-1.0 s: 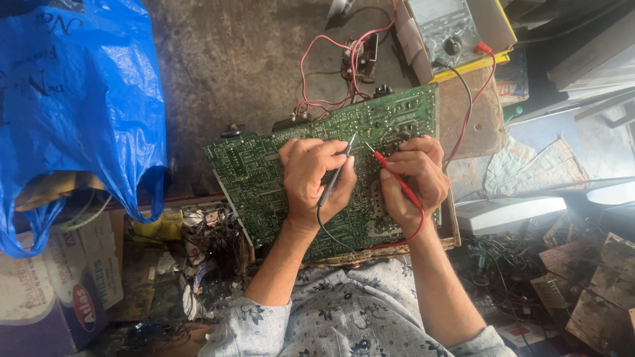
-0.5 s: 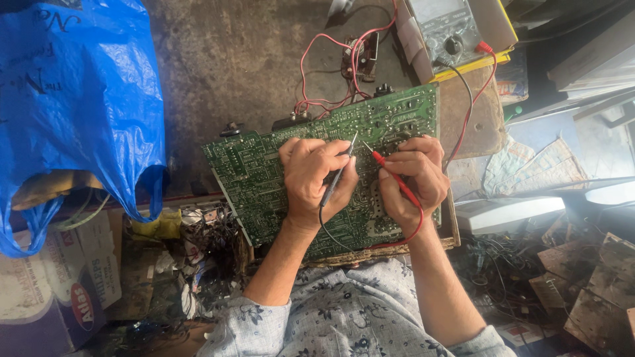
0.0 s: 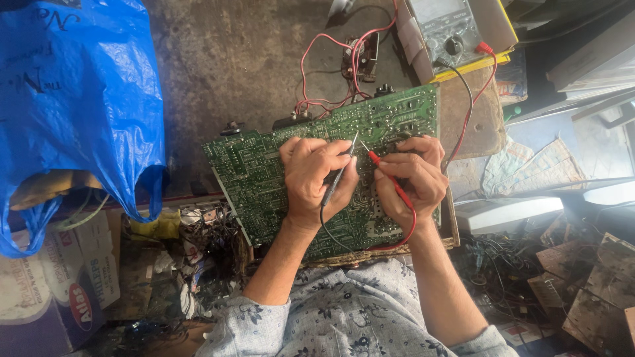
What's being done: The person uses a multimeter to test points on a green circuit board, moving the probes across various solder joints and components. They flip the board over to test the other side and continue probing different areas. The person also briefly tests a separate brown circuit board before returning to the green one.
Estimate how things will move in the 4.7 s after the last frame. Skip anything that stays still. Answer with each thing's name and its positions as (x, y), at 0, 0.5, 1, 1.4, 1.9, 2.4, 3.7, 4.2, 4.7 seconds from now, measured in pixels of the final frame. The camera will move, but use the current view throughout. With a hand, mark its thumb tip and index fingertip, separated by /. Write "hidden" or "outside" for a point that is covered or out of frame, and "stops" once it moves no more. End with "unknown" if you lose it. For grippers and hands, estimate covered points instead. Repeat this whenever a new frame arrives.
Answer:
black multimeter probe: (337, 176) (335, 176) (339, 174) (341, 175) (342, 174) (339, 171) (376, 243) (517, 282) hidden
red multimeter probe: (391, 178) (400, 174) (403, 170) (400, 170) (400, 170) (394, 169) (388, 233) (379, 294) (469, 307)
left hand: (354, 159)/(347, 159) (355, 157)/(346, 158) (358, 157)/(352, 154) (357, 158)/(352, 156) (359, 158)/(353, 157) (356, 155)/(350, 153) (390, 245)/(388, 215) (384, 304)/(370, 299) (459, 307)/(442, 301)
right hand: (378, 169)/(383, 167) (388, 164)/(393, 161) (392, 156)/(396, 157) (388, 157)/(393, 157) (388, 159)/(392, 157) (385, 157)/(388, 154) (374, 252)/(379, 228) (498, 272)/(500, 269) (572, 267)/(584, 247)

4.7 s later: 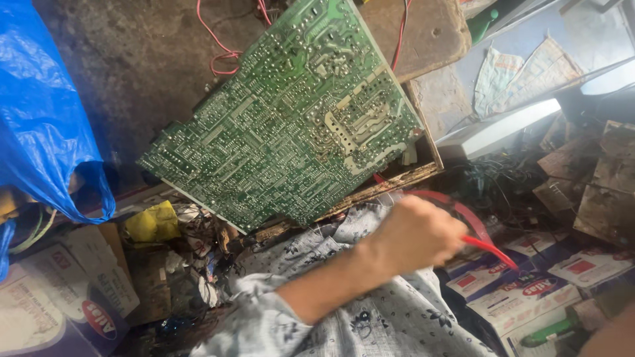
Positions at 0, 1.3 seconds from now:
green circuit board: (286, 129) (268, 127)
left hand: (458, 241)/(441, 239) (336, 191)/(340, 172)
right hand: (568, 173)/(579, 150) (541, 212)/(548, 204)

